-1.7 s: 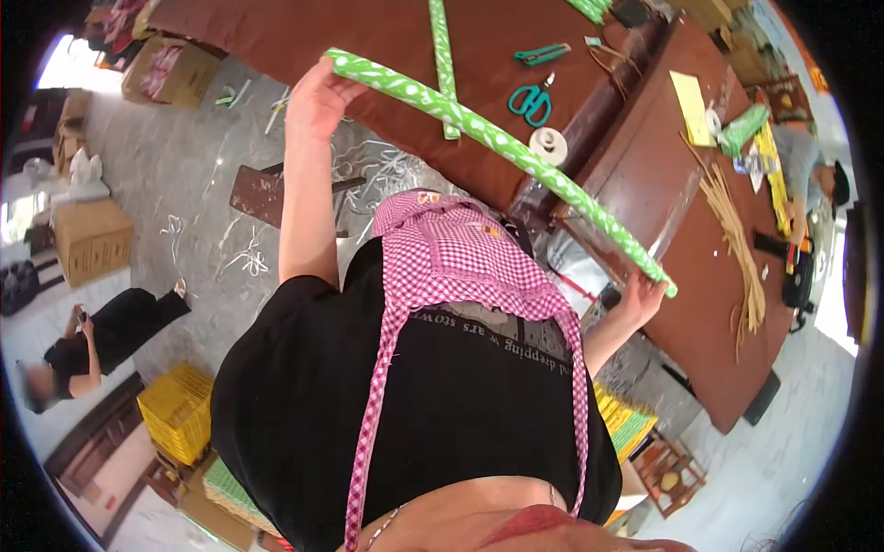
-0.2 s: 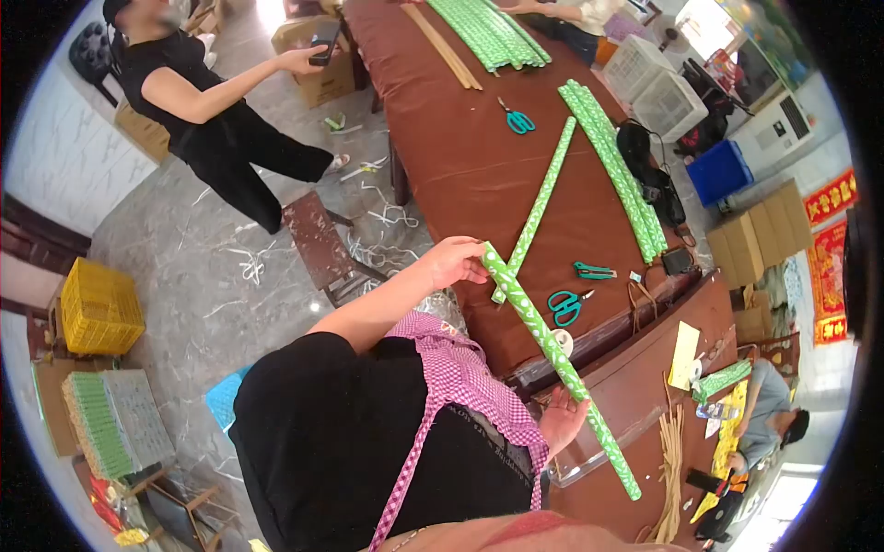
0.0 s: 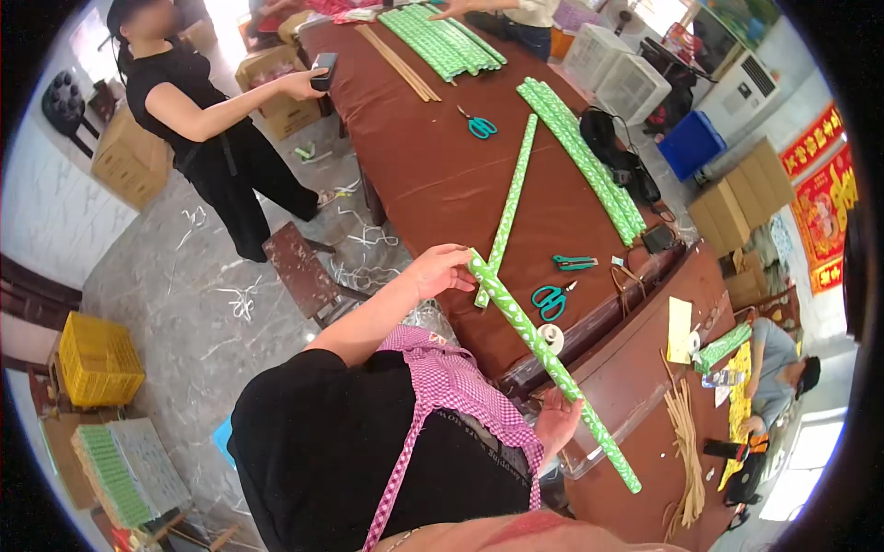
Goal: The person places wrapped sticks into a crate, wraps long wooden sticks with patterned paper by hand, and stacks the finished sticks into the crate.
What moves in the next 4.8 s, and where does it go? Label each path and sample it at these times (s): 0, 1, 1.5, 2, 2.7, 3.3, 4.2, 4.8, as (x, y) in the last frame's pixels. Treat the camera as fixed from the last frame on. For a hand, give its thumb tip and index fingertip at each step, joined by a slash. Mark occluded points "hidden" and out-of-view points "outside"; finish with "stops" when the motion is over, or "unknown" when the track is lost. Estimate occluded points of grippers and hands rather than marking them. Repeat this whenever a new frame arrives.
green patterned wrapped stick: (555, 368) (564, 370) (570, 407) (554, 484) outside outside outside outside
left hand: (469, 253)/(475, 255) (470, 252)/(476, 250) (463, 267)/(467, 274) (476, 348)/(475, 358) (530, 466)/(527, 468) (580, 488)/(579, 488) outside outside
right hand: (583, 403)/(579, 393) (584, 399)/(581, 389) (576, 410)/(574, 403) (561, 493)/(560, 486) outside outside outside outside

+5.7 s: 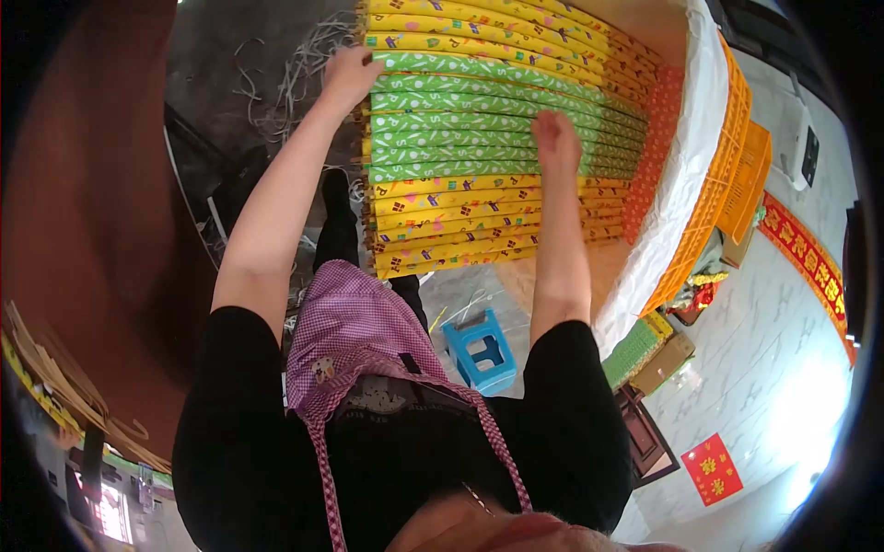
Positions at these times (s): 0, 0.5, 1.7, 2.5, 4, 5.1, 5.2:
left hand: (379, 62)/(372, 55) (350, 92)/(348, 79) (342, 541)/(333, 535) (537, 414)/(537, 413) (399, 465)/(399, 463) (323, 499)/(322, 501) (323, 499)/(322, 502)
right hand: (560, 117)/(553, 113) (461, 257)/(456, 254) (469, 337)/(466, 335) (444, 347)/(449, 349) (340, 495)/(339, 493) (315, 521)/(312, 519) (312, 519)/(310, 517)

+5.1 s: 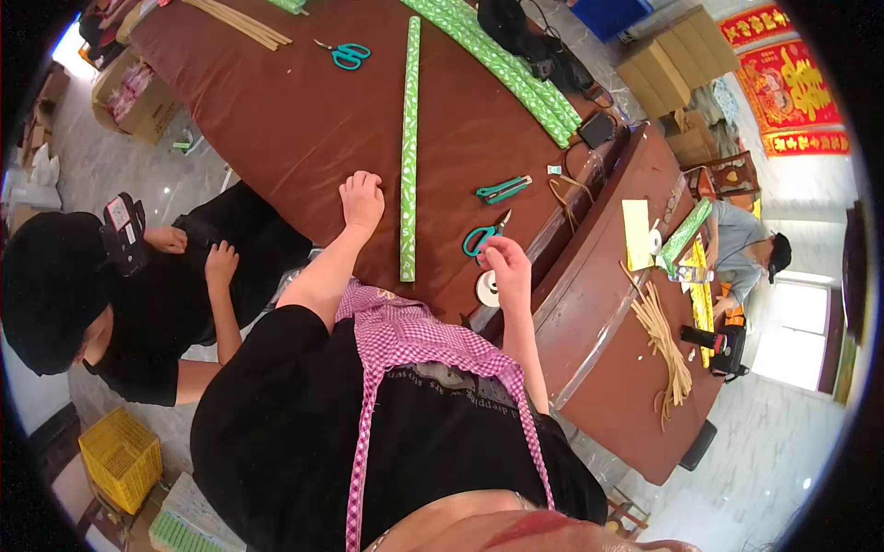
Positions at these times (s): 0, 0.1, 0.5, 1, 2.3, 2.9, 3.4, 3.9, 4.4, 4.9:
green patterned wrapped stick: hidden hidden hidden (479, 47) (492, 175) (459, 222) (461, 203) (480, 194) (493, 194) (500, 189)
teal utility knife: (504, 189) (504, 189) (504, 189) (504, 189) (504, 189) (504, 189) (504, 189) (542, 185) (681, 231) (674, 237)
left hand: (375, 188)/(377, 183) (376, 188)/(378, 181) (378, 186)/(380, 179) (381, 185)/(382, 176) (385, 188)/(386, 184) (443, 216)/(443, 229) (461, 223)/(468, 228) (475, 225)/(482, 229) (492, 228)/(496, 231) (500, 224)/(501, 223)
right hand: (493, 250)/(491, 240) (487, 236)/(486, 227) (541, 163)/(544, 157) (544, 125)/(553, 118) (502, 263)/(493, 266) (458, 316)/(449, 307) (501, 217)/(504, 193) (528, 197)/(528, 191) (666, 227)/(669, 218) (665, 236)/(666, 228)

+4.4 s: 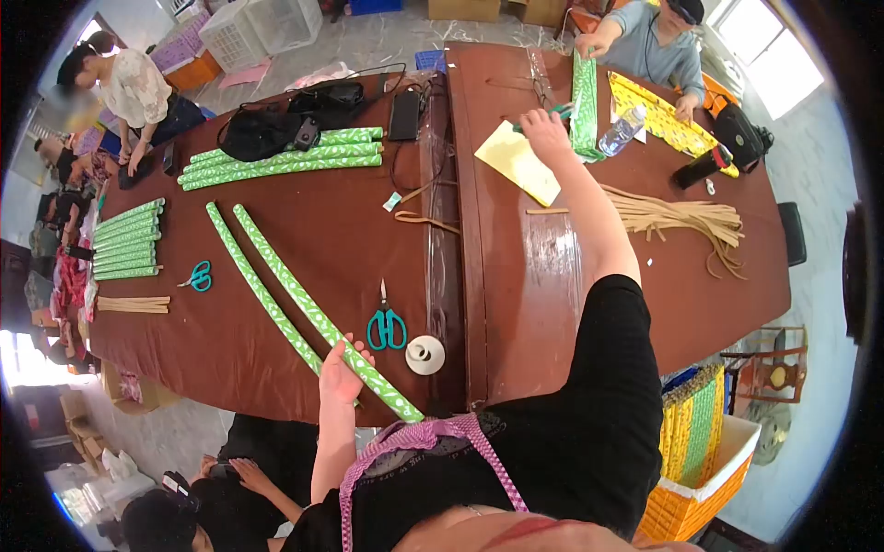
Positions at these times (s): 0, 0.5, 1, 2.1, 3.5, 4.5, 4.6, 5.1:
green patterned wrapped stick: (318, 317) (325, 302) (326, 307) (282, 352) (295, 382) (314, 379) (319, 380) (326, 394)
teal utility knife: (550, 116) (563, 119) (516, 141) hidden hidden hidden hidden hidden
left hand: (341, 342)/(349, 337) (348, 328)/(356, 322) (351, 326)/(360, 315) (299, 374)/(305, 366) (278, 387)/(277, 375) (284, 382)/(280, 370) (286, 383)/(282, 372) (306, 396)/(304, 382)
right hand: (530, 132)/(524, 120) (556, 128)/(551, 120) (477, 240)/(468, 224) (413, 439)/(406, 413) (442, 432)/(440, 411) (442, 439)/(440, 432) (434, 430)/(435, 416) (442, 411)/(430, 390)

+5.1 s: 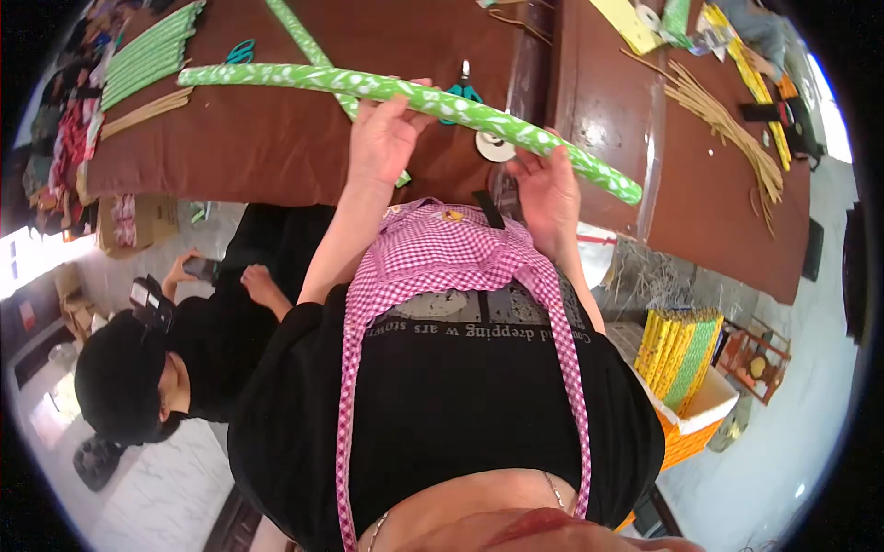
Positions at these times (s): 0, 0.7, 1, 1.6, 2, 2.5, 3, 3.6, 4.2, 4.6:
green patterned wrapped stick: (425, 101) (402, 90) (407, 96) (451, 113) (466, 114) (450, 110) (445, 111) (471, 124) (504, 136) (517, 136)
left hand: (398, 96)/(400, 81) (340, 83)/(353, 68) (324, 84)/(335, 70) (307, 96)/(322, 80) (321, 91)/(336, 74) (281, 92)/(294, 80) (266, 99)/(273, 89) (271, 107)/(268, 98) (260, 119)/(263, 111) (273, 130)/(284, 122)
right hand: (564, 148)/(546, 131) (594, 169)/(578, 149) (606, 182)/(594, 157) (630, 182)/(613, 162) (632, 178)/(618, 165) (643, 191)/(635, 168) (646, 195)/(643, 169) (652, 193)/(651, 169) (650, 189)/(652, 170) (655, 178)/(646, 159)

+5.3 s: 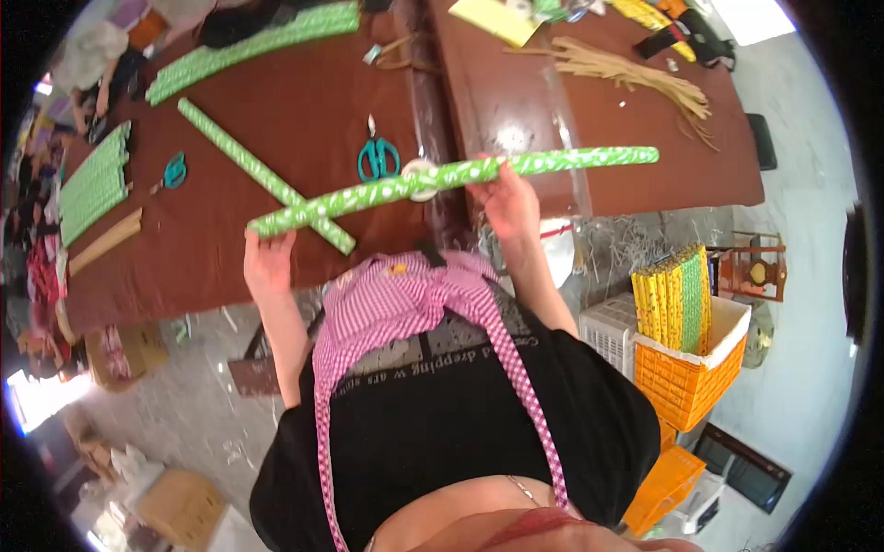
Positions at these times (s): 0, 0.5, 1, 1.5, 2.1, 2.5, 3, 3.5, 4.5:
green patterned wrapped stick: (453, 175) (472, 213) (506, 236) (600, 341) (628, 366) (642, 339) (675, 321) (693, 317) (718, 282)
left hand: (250, 231)/(259, 221) (264, 235)/(272, 230) (293, 261)/(295, 256) (443, 324)/(441, 312) (517, 340)/(514, 331) (534, 290)/(530, 282) (609, 283)/(604, 276) (665, 290)/(660, 282) (720, 238)/(718, 236)
right hand: (508, 165)/(493, 158) (527, 208)/(515, 203) (547, 232)/(538, 228) (622, 342)/(618, 334) (646, 369)/(642, 363) (659, 346)/(655, 340) (685, 324)/(682, 320) (702, 321)/(700, 319) (712, 303)/(708, 300)

